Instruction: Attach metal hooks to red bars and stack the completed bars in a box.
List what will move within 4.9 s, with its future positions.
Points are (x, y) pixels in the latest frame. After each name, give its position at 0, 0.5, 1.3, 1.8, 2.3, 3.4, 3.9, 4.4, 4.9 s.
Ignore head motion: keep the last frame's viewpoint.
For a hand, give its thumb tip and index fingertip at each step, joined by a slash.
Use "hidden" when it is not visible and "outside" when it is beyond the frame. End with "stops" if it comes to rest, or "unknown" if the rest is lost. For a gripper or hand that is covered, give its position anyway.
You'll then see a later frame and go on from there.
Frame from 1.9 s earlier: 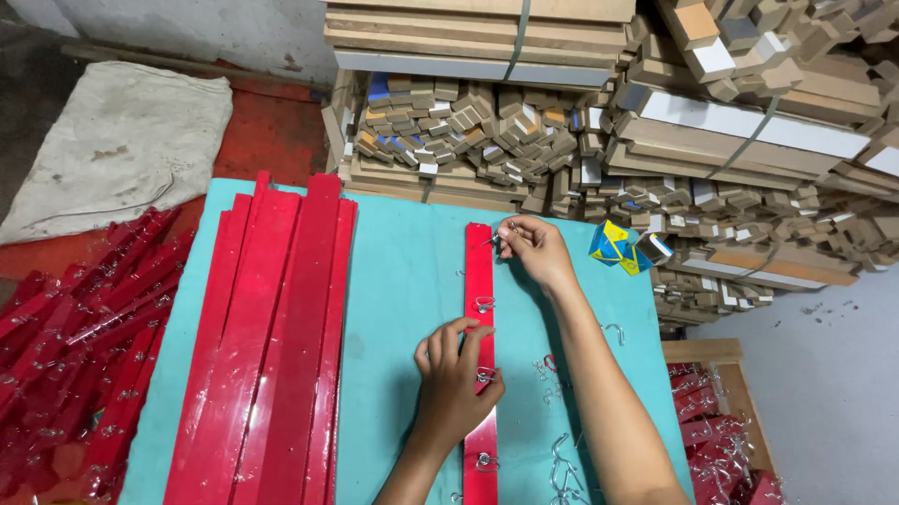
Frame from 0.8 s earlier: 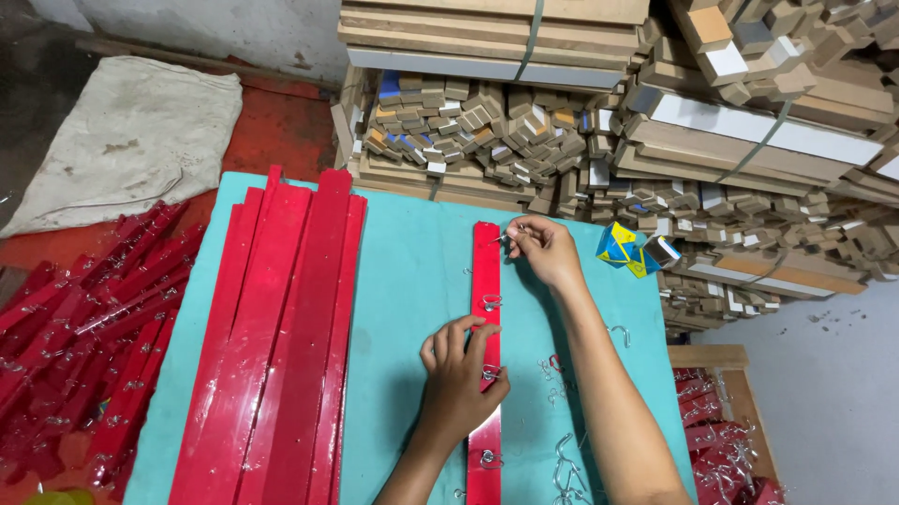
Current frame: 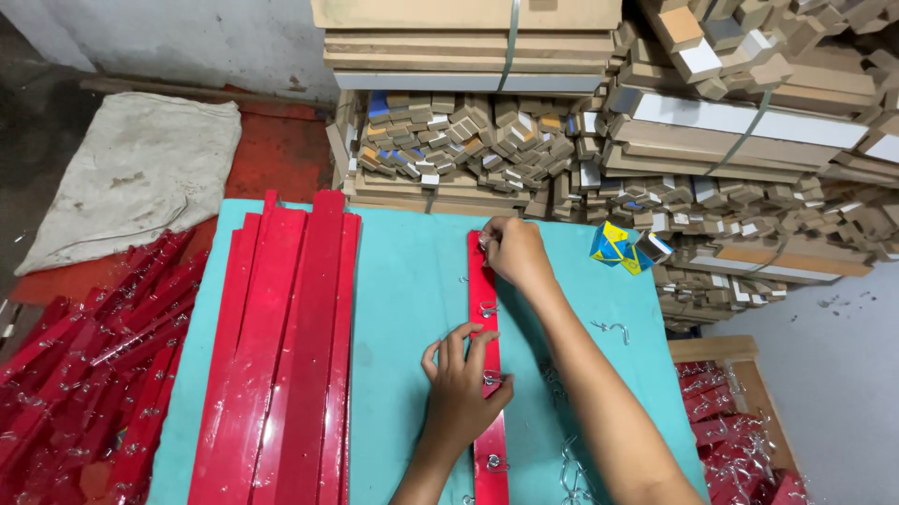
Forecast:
red bar with hooks: (487, 365) (488, 365) (483, 379) (488, 382) (492, 388) (695, 428) (770, 468) (768, 482) (772, 481)
single metal hook: (485, 243) (478, 238) (483, 240) hidden hidden (821, 307) hidden hidden hidden
left hand: (506, 376)/(497, 341) (504, 377)/(497, 338) (501, 386)/(509, 352) (499, 386)/(515, 354) (499, 394)/(523, 371) (751, 472)/(740, 368) outside/(745, 474) outside/(761, 491) (732, 495)/(729, 487)
right hand: (502, 244)/(486, 242) (492, 237)/(489, 243) (449, 184)/(472, 214) (442, 192)/(473, 241) (448, 197)/(477, 228) outside/(651, 477) (757, 464)/(759, 494) (755, 482)/(736, 484) outside/(739, 497)

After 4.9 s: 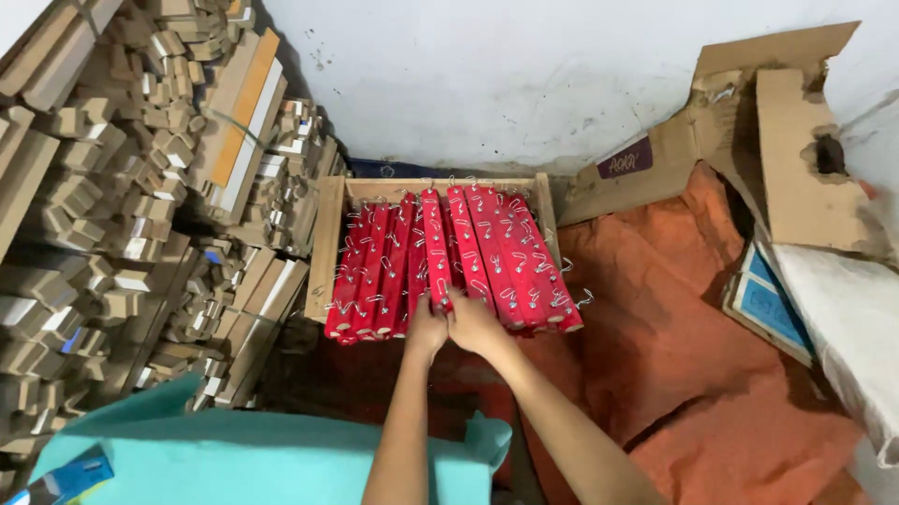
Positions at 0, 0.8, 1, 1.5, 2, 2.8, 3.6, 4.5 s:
left hand: (442, 301)/(440, 291) (445, 303)/(444, 287) (433, 296)/(441, 280) outside outside outside outside outside
right hand: (447, 313)/(444, 294) (453, 311)/(456, 297) (444, 305)/(432, 299) outside outside outside outside outside

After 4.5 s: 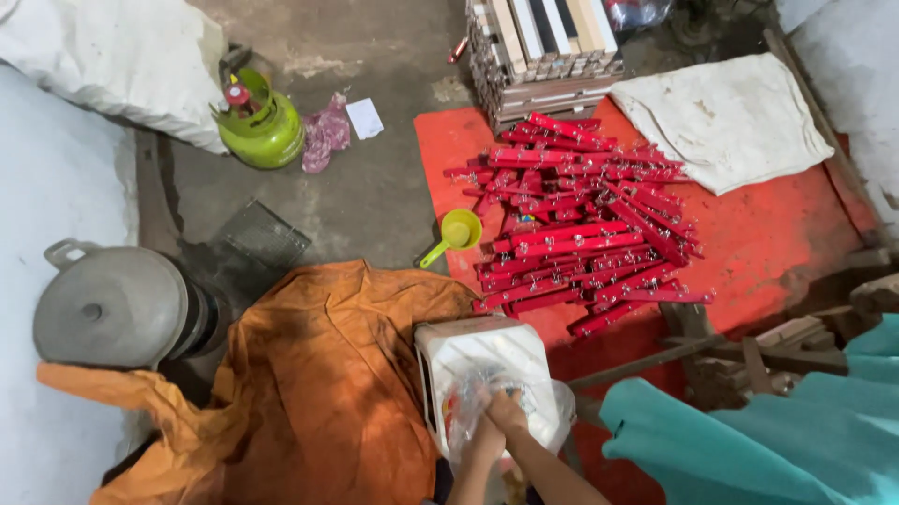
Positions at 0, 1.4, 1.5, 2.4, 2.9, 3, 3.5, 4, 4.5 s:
clear plastic bag of hooks: (506, 414) (499, 414) (499, 419) (477, 395) (477, 395) (477, 395) (477, 395) hidden hidden
bunch of metal hooks: hidden (486, 403) (490, 414) (502, 423) (521, 467) (525, 477) outside outside outside
right hand: (502, 424)/(480, 390) (492, 424)/(480, 382) (480, 425)/(483, 389) (505, 455)/(497, 403) outside/(518, 451) outside/(525, 458) outside outside outside

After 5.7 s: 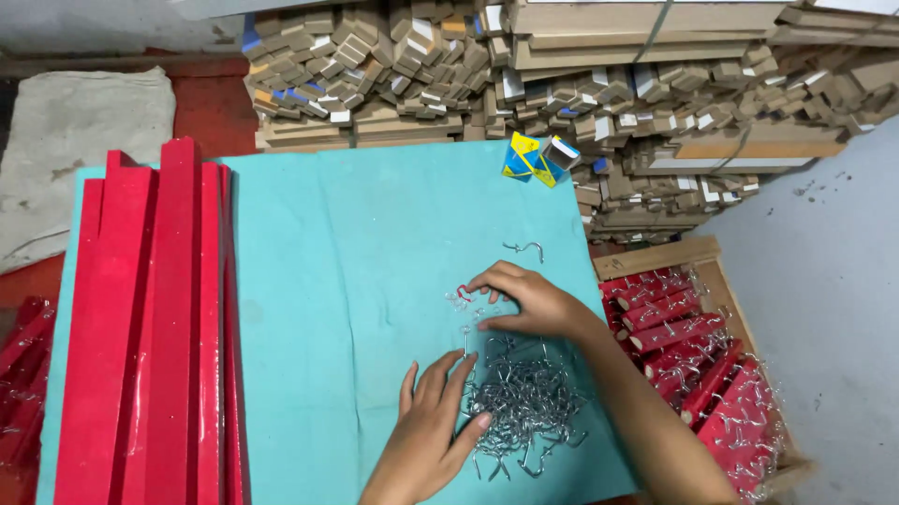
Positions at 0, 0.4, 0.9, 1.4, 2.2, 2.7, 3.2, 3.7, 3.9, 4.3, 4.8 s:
small pile of screws: (465, 306) (465, 306) (465, 306) (465, 306) (473, 305) (480, 293) (492, 258) (492, 249) stops
single metal hook: (528, 250) (528, 250) (528, 250) (528, 250) (528, 250) (528, 250) (534, 245) (539, 240) (547, 252) (552, 308) hidden
small blue and yellow box: (556, 160) (556, 160) (556, 160) (556, 160) (556, 160) (556, 160) (556, 160) (556, 160) (556, 160) (556, 160) (549, 184)
left hand: (488, 412)/(478, 359) (464, 335)/(456, 285) (466, 319)/(448, 260) (461, 323)/(456, 285) (475, 333)/(472, 290) (480, 305)/(482, 283) (495, 266)/(496, 247) (466, 308)/(471, 270) (473, 285)/(476, 253) (498, 261)/(495, 240) (497, 246)/(497, 223)
right hand: (481, 330)/(468, 291) (497, 312)/(499, 296) (468, 292)/(462, 276) (473, 194)/(495, 131) (489, 316)/(482, 297) (487, 297)/(484, 284) (503, 259)/(501, 248) (542, 256)/(542, 234) (537, 259)/(535, 248) (531, 324)/(528, 312) (548, 197)/(551, 172)

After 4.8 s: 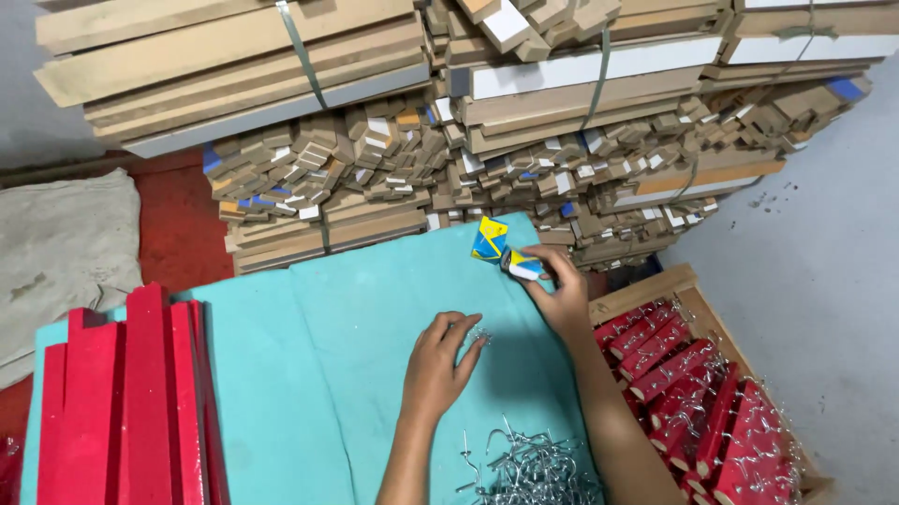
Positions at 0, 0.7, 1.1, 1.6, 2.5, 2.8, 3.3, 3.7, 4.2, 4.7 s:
small blue and yellow box: (524, 265) (490, 305) (491, 300) (499, 309) (479, 302) (480, 303) (471, 314) (475, 317) (474, 321) (485, 320)
left hand: (483, 340)/(479, 316) (483, 337)/(484, 298) (466, 332)/(484, 303) (467, 327)/(482, 307) (468, 322)/(460, 294) (469, 321)/(466, 292) (461, 317)/(467, 302) (461, 312)/(467, 296) (462, 317)/(443, 287) (476, 321)/(474, 290)
right hand: (525, 276)/(523, 253) (499, 310)/(486, 303) (496, 304)/(489, 304) (504, 308)/(505, 309) (486, 321)/(493, 294) (487, 320)/(488, 306) (477, 325)/(479, 299) (475, 328)/(484, 317) (479, 327)/(480, 303) (505, 307)/(490, 298)

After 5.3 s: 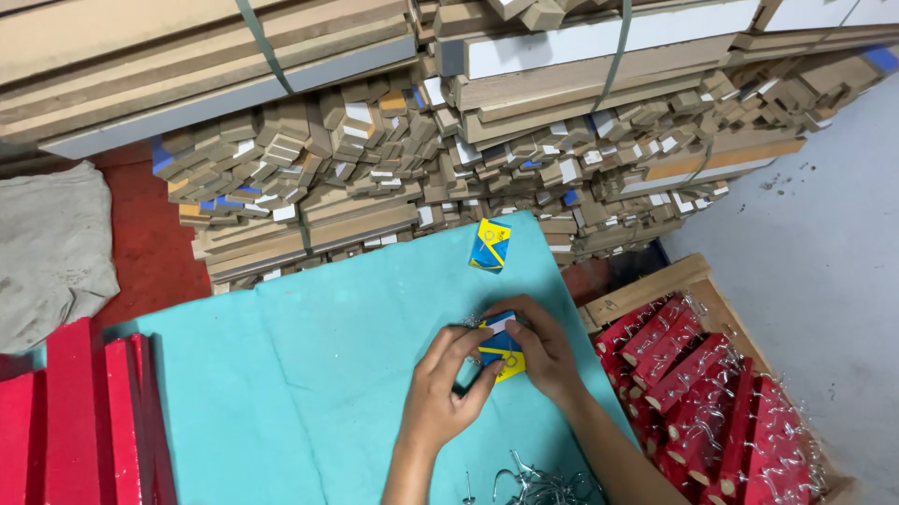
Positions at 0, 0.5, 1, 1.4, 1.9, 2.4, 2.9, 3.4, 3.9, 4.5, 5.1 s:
small blue and yellow box: (500, 346) (501, 346) (498, 348) (492, 346) (490, 351) (517, 292) (513, 303) stops
plain red bar: (79, 428) (79, 428) (79, 428) (79, 428) (79, 428) (79, 428) (79, 428) outside outside (343, 454) outside
left hand: (498, 362)/(495, 333) (498, 363)/(490, 336) (499, 366)/(482, 339) (487, 356)/(483, 336) (485, 353)/(484, 331) (464, 353)/(464, 326) (453, 422)/(442, 379) outside outside outside outside
right hand: (510, 321)/(492, 319) (515, 318)/(489, 317) (517, 321)/(485, 320) (497, 333)/(481, 311) (500, 338)/(490, 326) (529, 298)/(540, 292) (547, 312)/(554, 299) outside outside (337, 485)/(300, 503) outside

